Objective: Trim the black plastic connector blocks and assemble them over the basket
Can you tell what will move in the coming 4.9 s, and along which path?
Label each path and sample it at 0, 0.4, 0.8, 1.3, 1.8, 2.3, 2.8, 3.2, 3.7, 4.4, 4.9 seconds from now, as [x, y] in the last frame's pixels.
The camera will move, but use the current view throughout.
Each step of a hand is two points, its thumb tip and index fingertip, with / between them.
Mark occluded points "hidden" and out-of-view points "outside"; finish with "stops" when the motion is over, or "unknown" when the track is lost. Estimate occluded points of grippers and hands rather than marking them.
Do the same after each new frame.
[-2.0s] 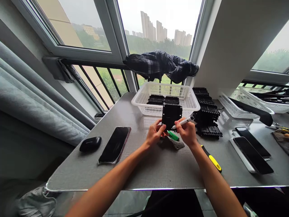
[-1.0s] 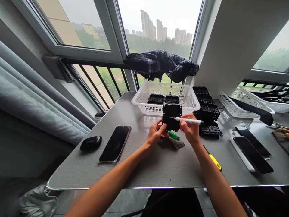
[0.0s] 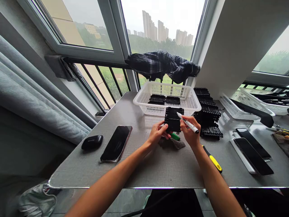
black plastic connector block: [173, 119] [174, 120] [175, 121] [168, 113] [159, 110] [158, 109] [168, 116] [170, 125] [173, 119] [173, 96] [171, 108]
white marker pen: [188, 124] [186, 121] [186, 121] [188, 123] [185, 122] [177, 125] [176, 132] stops
left hand: [169, 125]/[170, 125] [171, 127]/[172, 125] [171, 127]/[172, 127] [164, 121]/[165, 121] [157, 118]/[158, 117] [157, 118]/[157, 117] [160, 120]/[161, 123] [163, 119]/[163, 122] [164, 120]/[163, 118] [168, 96]/[167, 94] [167, 107]/[167, 106]
right hand: [181, 122]/[181, 118] [182, 120]/[180, 114] [182, 120]/[180, 114] [183, 124]/[184, 113] [180, 124]/[178, 114] [179, 128]/[174, 127] [182, 117]/[178, 117] [180, 120]/[177, 122] [184, 116]/[181, 119] [178, 96]/[179, 98] [174, 106]/[176, 106]

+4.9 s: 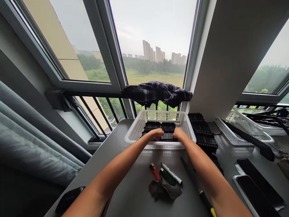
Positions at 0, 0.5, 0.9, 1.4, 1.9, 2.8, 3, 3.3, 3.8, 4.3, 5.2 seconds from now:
black plastic connector block: [210, 172] [210, 172] [210, 172] [210, 172] [210, 172] [170, 142] [162, 128] [163, 123] [163, 123] [164, 124] [164, 121]
green lighter: [168, 177] [168, 177] [168, 177] [168, 177] [168, 177] [168, 177] [168, 177] [168, 177] [168, 177] [164, 173] [184, 129]
crumpled gray rag: [165, 190] [165, 190] [165, 190] [165, 190] [165, 190] [165, 190] [165, 190] [158, 188] [157, 201] [162, 212] [162, 212]
left hand: [164, 138]/[164, 137] [161, 136]/[162, 136] [160, 131]/[160, 130] [113, 194]/[117, 186] outside/[123, 212] [159, 146]/[159, 139] [153, 132]/[151, 125] [153, 127]/[152, 120] stops
right hand: [171, 134]/[173, 133] [172, 135]/[174, 134] [171, 130]/[173, 131] [215, 164]/[209, 157] [218, 175]/[210, 168] [180, 163]/[173, 157] [164, 190]/[160, 178] [162, 195]/[156, 192] [161, 214]/[154, 206] [169, 178]/[166, 178] [183, 132]/[181, 135]

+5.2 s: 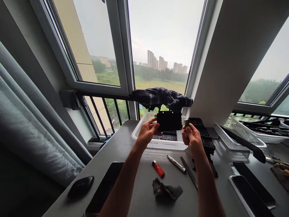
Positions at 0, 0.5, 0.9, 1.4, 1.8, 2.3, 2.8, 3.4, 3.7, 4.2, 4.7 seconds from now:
black plastic connector block: [169, 121] [170, 119] [172, 119] [173, 119] [176, 119] [177, 121] [178, 121] [180, 126] [180, 127] [179, 127] [175, 126]
green lighter: [187, 125] [188, 125] [187, 130] [180, 128] [175, 130] [173, 136] [172, 132] [170, 143] [171, 143] [174, 141] [180, 140]
left hand: [161, 124]/[159, 118] [162, 124]/[160, 117] [163, 125]/[162, 117] [164, 126]/[162, 117] [167, 128]/[166, 119] [168, 130]/[168, 120] [168, 130]/[169, 121] [169, 135]/[169, 126] [168, 135]/[169, 127] [166, 135]/[171, 129] [164, 133]/[167, 125]
right hand: [186, 127]/[184, 130] [184, 129]/[184, 125] [191, 125]/[183, 131] [180, 128]/[176, 133] [174, 133]/[171, 135] [176, 131]/[172, 142] [169, 136]/[167, 135] [175, 136]/[171, 146] [175, 137]/[171, 145] [177, 136]/[175, 142] [184, 133]/[183, 138]

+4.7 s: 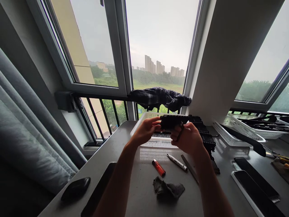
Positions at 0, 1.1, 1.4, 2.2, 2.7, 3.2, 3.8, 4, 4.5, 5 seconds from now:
black plastic connector block: [174, 122] [179, 123] [172, 114] [179, 122] [174, 128] [172, 123] [176, 123] stops
green lighter: [180, 133] [172, 133] [189, 127] [197, 126] [190, 126] [178, 127] [177, 133] [178, 134] [178, 133] [180, 131]
left hand: [164, 126]/[166, 119] [165, 129]/[170, 123] [164, 121]/[162, 112] [174, 129]/[173, 127] [171, 130]/[173, 121] [165, 128]/[166, 120] [166, 131]/[172, 123] stops
right hand: [184, 126]/[183, 131] [176, 127]/[174, 134] [176, 125]/[183, 128] [188, 117]/[187, 122] [181, 120]/[183, 122] [177, 124]/[174, 131] [179, 125]/[178, 133] [179, 126]/[179, 133] [180, 126]/[179, 131] [182, 125]/[180, 130]

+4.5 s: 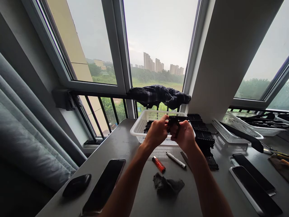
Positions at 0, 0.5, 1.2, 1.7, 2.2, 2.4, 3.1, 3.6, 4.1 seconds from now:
black plastic connector block: [176, 121] [177, 120] [164, 109] [173, 113] [170, 113] [173, 115] [178, 120] [175, 118] [174, 118]
green lighter: [177, 130] [179, 128] [183, 122] [193, 122] [183, 126] [173, 132] [174, 131] [180, 131] [186, 127]
left hand: [165, 128]/[172, 120] [166, 127]/[171, 120] [163, 116]/[157, 112] [165, 115]/[164, 113] [164, 118]/[161, 115] [164, 119]/[162, 116] [166, 124]/[170, 121] [162, 121]/[163, 118] [160, 120]/[162, 117]
right hand: [180, 123]/[178, 128] [182, 122]/[180, 127] [172, 122]/[180, 125] [182, 118]/[189, 121] [184, 116]/[179, 126] [174, 121]/[173, 132] [175, 125]/[175, 132] [184, 122]/[184, 128] [188, 121]/[188, 127]

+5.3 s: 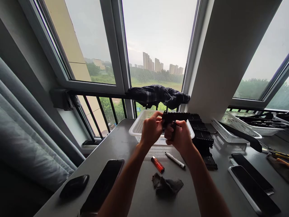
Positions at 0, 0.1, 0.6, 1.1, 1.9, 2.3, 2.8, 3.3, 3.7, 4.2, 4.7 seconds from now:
black plastic connector block: [175, 118] [170, 114] [172, 118] [172, 120] [176, 119] [174, 120] [170, 115] [173, 121] [178, 115] [173, 111] [180, 116]
green lighter: [173, 130] [177, 130] [190, 122] [183, 126] [179, 130] [178, 129] [191, 122] [193, 118] [201, 120] [183, 127] [173, 133]
left hand: [163, 121]/[164, 118] [161, 119]/[159, 114] [167, 119]/[161, 117] [166, 124]/[163, 121] [168, 128]/[165, 125] [168, 127]/[166, 126] [165, 122]/[158, 120] [163, 114]/[161, 113] [169, 123]/[165, 114] [166, 120]/[160, 111] [167, 123]/[167, 113]
right hand: [175, 122]/[174, 131] [175, 121]/[176, 128] [178, 118]/[185, 123] [184, 117]/[181, 123] [182, 122]/[181, 128] [180, 122]/[179, 128] [185, 116]/[188, 123] [184, 120]/[191, 122] [188, 117]/[195, 122] [184, 119]/[182, 127] [174, 124]/[174, 131]

